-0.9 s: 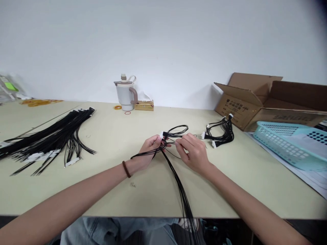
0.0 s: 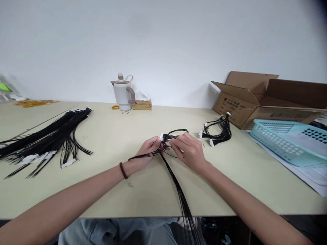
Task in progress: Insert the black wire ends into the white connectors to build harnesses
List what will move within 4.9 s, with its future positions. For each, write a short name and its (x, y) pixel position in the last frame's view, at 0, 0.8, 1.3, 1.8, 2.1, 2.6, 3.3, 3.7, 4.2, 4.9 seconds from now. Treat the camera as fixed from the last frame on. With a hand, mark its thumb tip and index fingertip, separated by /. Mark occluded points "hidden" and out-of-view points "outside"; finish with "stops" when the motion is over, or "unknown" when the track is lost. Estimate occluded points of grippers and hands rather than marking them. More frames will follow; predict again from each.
black wire harness with white connector: (162, 146) (158, 146) (159, 146) (160, 146) (156, 144) (156, 143) (158, 143) (157, 143) (160, 144) (163, 146)
left hand: (163, 140)/(165, 148) (162, 140)/(162, 143) (161, 141)/(160, 143) (161, 140)/(160, 142) (158, 138)/(159, 140) (159, 139)/(160, 139) (160, 139)/(163, 139) (160, 138)/(164, 139) (162, 138)/(167, 143) (165, 141)/(168, 149)
right hand: (172, 143)/(171, 145) (182, 136)/(176, 132) (166, 153)/(163, 155) (165, 151)/(161, 152) (172, 141)/(166, 140) (192, 129)/(188, 123) (180, 138)/(177, 139) (180, 139)/(177, 139) (176, 139)/(175, 141) (171, 143)/(168, 145)

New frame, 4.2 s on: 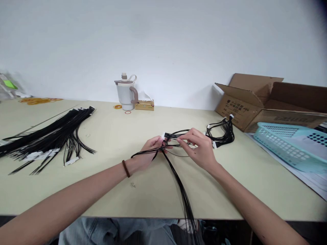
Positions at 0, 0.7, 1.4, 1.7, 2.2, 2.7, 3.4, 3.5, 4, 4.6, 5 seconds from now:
black wire harness with white connector: (164, 144) (166, 146) (161, 146) (162, 147) (161, 147) (157, 142) (160, 143) (160, 143) (161, 144) (162, 144) (164, 144)
left hand: (166, 138)/(170, 144) (169, 142)/(171, 149) (165, 141)/(165, 143) (165, 142)/(165, 145) (164, 142)/(165, 143) (160, 138)/(161, 138) (163, 137)/(169, 140) (163, 137)/(169, 140) (163, 136)/(168, 139) (163, 136)/(164, 143) (164, 137)/(163, 146)
right hand: (180, 140)/(178, 142) (175, 144)/(172, 146) (186, 138)/(184, 130) (168, 154)/(163, 154) (168, 150)/(162, 150) (205, 124)/(203, 115) (177, 143)/(175, 144) (177, 144)/(174, 145) (177, 143)/(176, 146) stops

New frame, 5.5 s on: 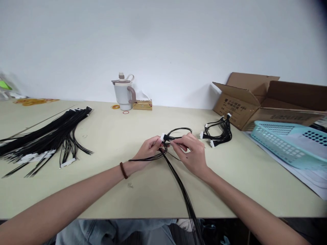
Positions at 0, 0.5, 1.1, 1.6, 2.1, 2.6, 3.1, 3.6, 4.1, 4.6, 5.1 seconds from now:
black wire harness with white connector: (163, 146) (163, 146) (159, 145) (159, 145) (160, 146) (155, 141) (157, 143) (158, 143) stops
left hand: (165, 138)/(163, 149) (164, 140)/(167, 147) (163, 140)/(163, 144) (162, 139)/(161, 143) (162, 140)/(162, 142) (158, 139)/(158, 139) (160, 137)/(163, 140) (159, 137)/(166, 139) (160, 136)/(167, 139) (161, 137)/(168, 141) (161, 137)/(165, 143)
right hand: (173, 142)/(172, 146) (173, 142)/(173, 144) (193, 128)/(192, 128) (167, 152)/(163, 153) (167, 150)/(161, 150) (220, 117)/(215, 111) (178, 141)/(171, 139) (178, 142)/(175, 141) (178, 142)/(176, 142) stops

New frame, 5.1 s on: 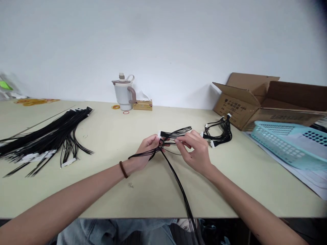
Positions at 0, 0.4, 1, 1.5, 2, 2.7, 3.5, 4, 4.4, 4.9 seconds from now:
left hand: (161, 137)/(165, 144) (164, 140)/(166, 147) (166, 141)/(168, 149) (164, 142)/(163, 144) (162, 140)/(161, 142) (164, 144)/(163, 144) (164, 145)/(162, 145) (163, 143)/(161, 143) (161, 140)/(160, 142) (163, 140)/(166, 142)
right hand: (177, 141)/(176, 144) (174, 144)/(172, 146) (172, 144)/(171, 147) (191, 130)/(191, 130) (166, 154)/(163, 157) (166, 153)/(164, 155) (165, 153)/(163, 155) (164, 152)/(158, 152) (208, 121)/(201, 126) (175, 143)/(174, 144)

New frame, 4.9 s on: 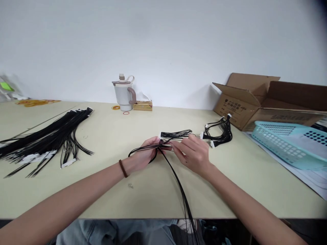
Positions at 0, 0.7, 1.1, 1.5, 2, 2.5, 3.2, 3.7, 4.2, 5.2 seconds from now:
left hand: (163, 140)/(167, 143) (164, 139)/(168, 146) (164, 139)/(166, 148) (166, 140)/(164, 150) (166, 142)/(164, 151) (165, 141)/(166, 149) (162, 140)/(162, 143) (163, 142)/(162, 145) (162, 139)/(161, 142) (163, 142)/(164, 142)
right hand: (176, 143)/(174, 144) (173, 145)/(174, 149) (173, 146)/(172, 149) (172, 147)/(172, 151) (171, 148)/(171, 150) (171, 145)/(171, 146) (181, 141)/(176, 142) (167, 153)/(167, 157) (182, 137)/(176, 140) (179, 142)/(178, 143)

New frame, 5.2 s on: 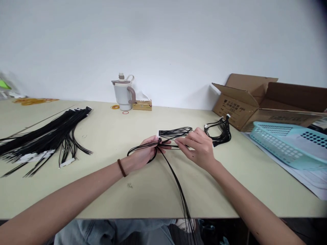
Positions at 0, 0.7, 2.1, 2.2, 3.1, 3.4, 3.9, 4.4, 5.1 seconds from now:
right hand: (178, 142)/(177, 143) (179, 141)/(178, 143) (165, 154)/(162, 154) (165, 154)/(162, 155) (167, 153)/(161, 152) (202, 124)/(195, 128) (177, 142)/(174, 142) (173, 145)/(172, 146) (173, 146)/(173, 151)

